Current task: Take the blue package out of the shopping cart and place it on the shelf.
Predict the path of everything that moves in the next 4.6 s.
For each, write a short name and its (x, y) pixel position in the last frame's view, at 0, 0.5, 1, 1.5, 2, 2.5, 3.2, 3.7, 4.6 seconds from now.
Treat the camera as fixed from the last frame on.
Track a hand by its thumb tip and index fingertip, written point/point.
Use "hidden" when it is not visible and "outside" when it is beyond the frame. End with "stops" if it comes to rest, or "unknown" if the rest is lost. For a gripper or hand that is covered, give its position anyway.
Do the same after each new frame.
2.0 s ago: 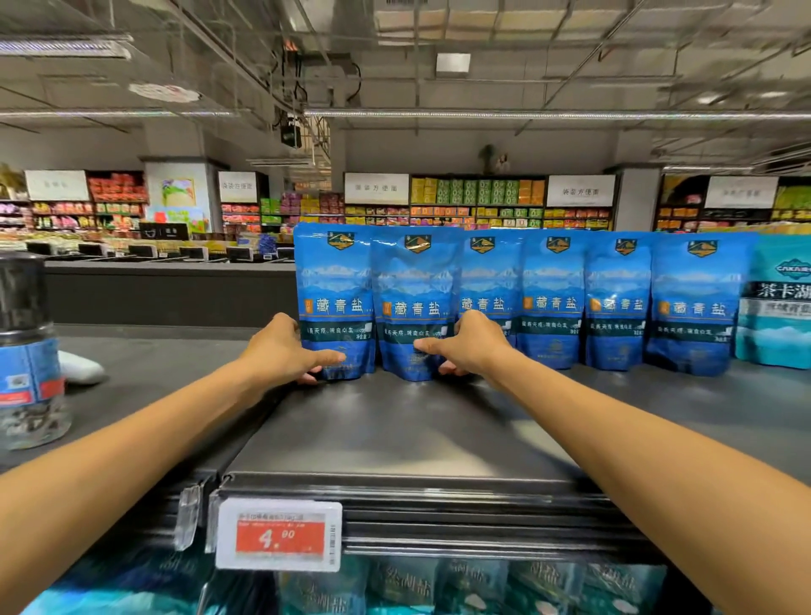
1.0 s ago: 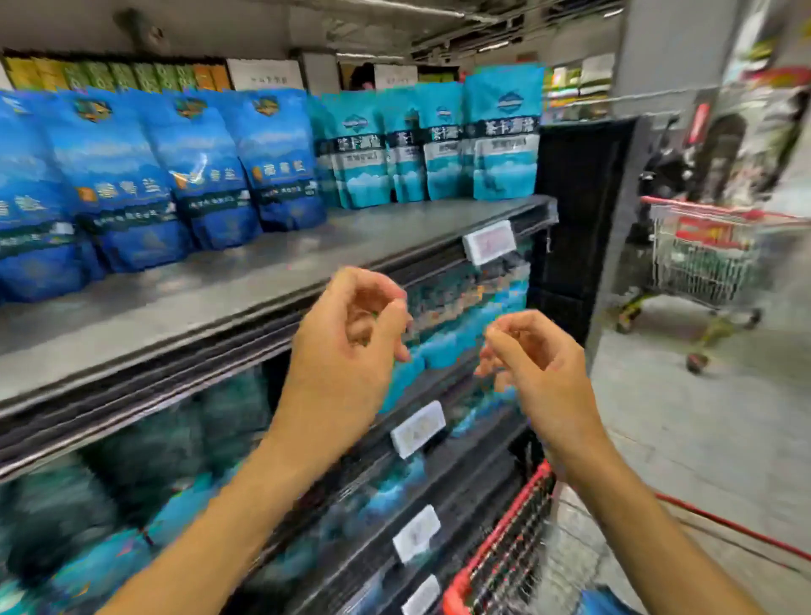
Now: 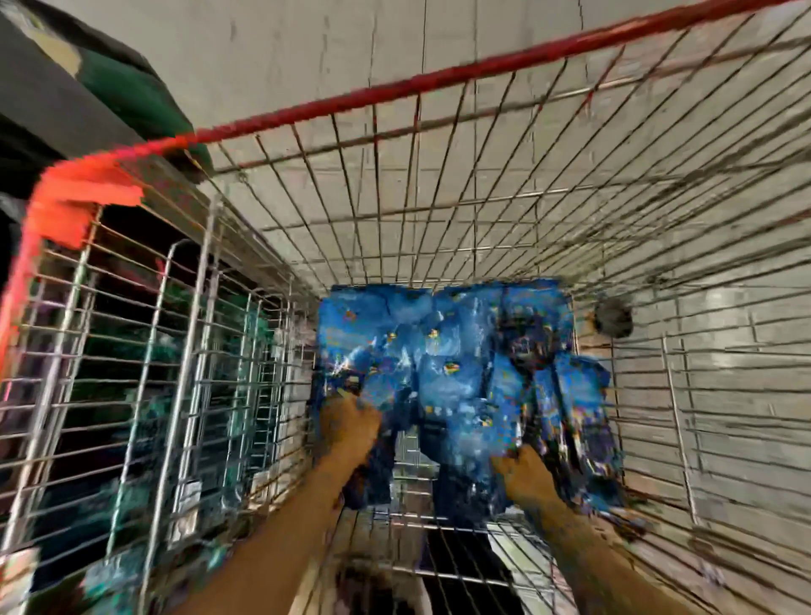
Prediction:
blue salt pouch: (475, 450) (480, 449) (483, 441) (502, 405) hidden hidden hidden hidden hidden
right hand: (500, 464)/(501, 471) (445, 476)/(516, 487) (454, 470)/(475, 453) (474, 422)/(494, 398) unknown

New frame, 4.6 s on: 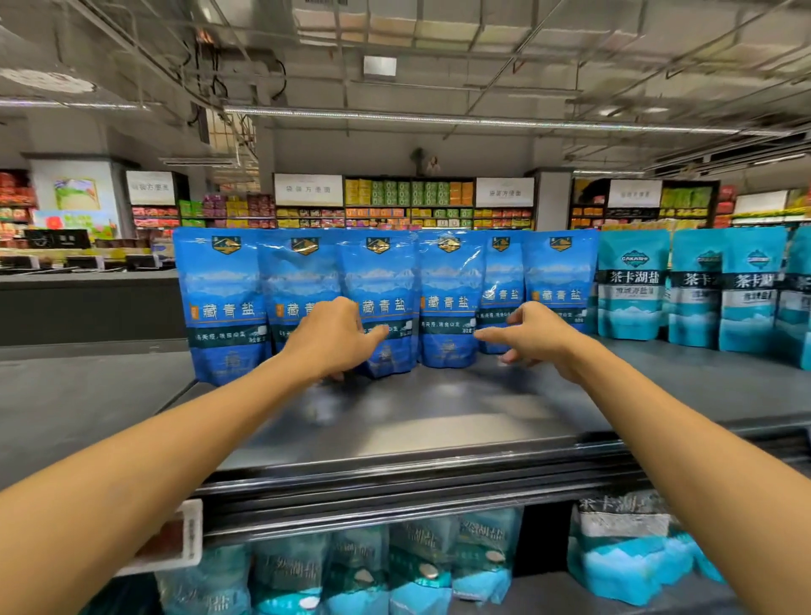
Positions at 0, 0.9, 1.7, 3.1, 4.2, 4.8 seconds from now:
blue salt pouch: hidden hidden outside outside outside (518, 283)
blue salt pouch: hidden hidden hidden hidden outside (638, 289)
left hand: (387, 324)/(346, 349) outside outside outside outside (544, 308)/(522, 301)
right hand: (474, 334)/(510, 340) outside unknown

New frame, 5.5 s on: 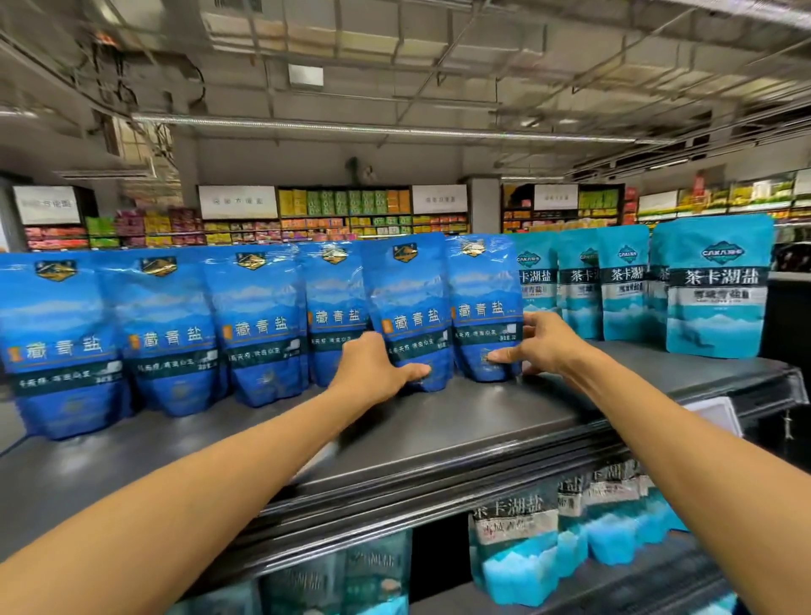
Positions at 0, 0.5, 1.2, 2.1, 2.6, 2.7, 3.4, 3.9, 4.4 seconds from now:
blue salt pouch: (412, 312) (401, 307) (398, 298) hidden hidden hidden hidden hidden hidden
blue salt pouch: (484, 307) (461, 301) (461, 300) hidden hidden hidden hidden hidden hidden
left hand: (429, 365)/(387, 369) (414, 352)/(376, 360) (445, 329)/(424, 350) outside outside outside outside outside outside
right hand: (487, 360)/(490, 336) (460, 351)/(476, 324) (508, 318)/(523, 312) unknown

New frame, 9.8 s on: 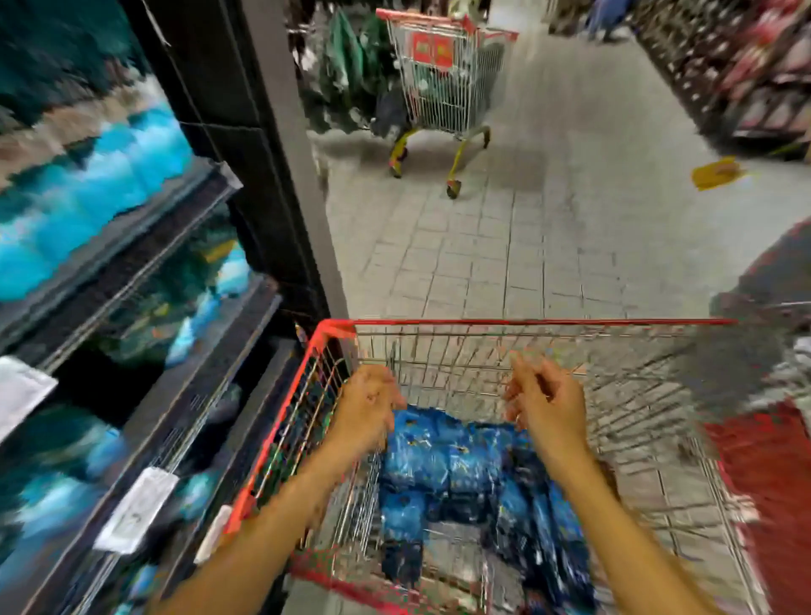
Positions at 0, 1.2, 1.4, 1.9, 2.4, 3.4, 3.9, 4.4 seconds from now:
blue salt pouch: (403, 533) (395, 545) (397, 548) (410, 553) (411, 553) (440, 422) (203, 326) hidden
blue salt pouch: (469, 476) (469, 476) (468, 472) (468, 474) (470, 481) (535, 453) (450, 330) hidden
left hand: (386, 388)/(392, 379) (420, 549)/(395, 542) (421, 545)/(394, 544) (418, 547)/(400, 536) (424, 547)/(412, 542) (448, 411)/(438, 414) (244, 314)/(238, 295) unknown
right hand: (518, 360)/(511, 383) (457, 503)/(490, 504) (456, 502)/(490, 496) (461, 484)/(485, 497) (457, 497)/(476, 505) (529, 440)/(543, 440) (439, 346)/(440, 317) unknown

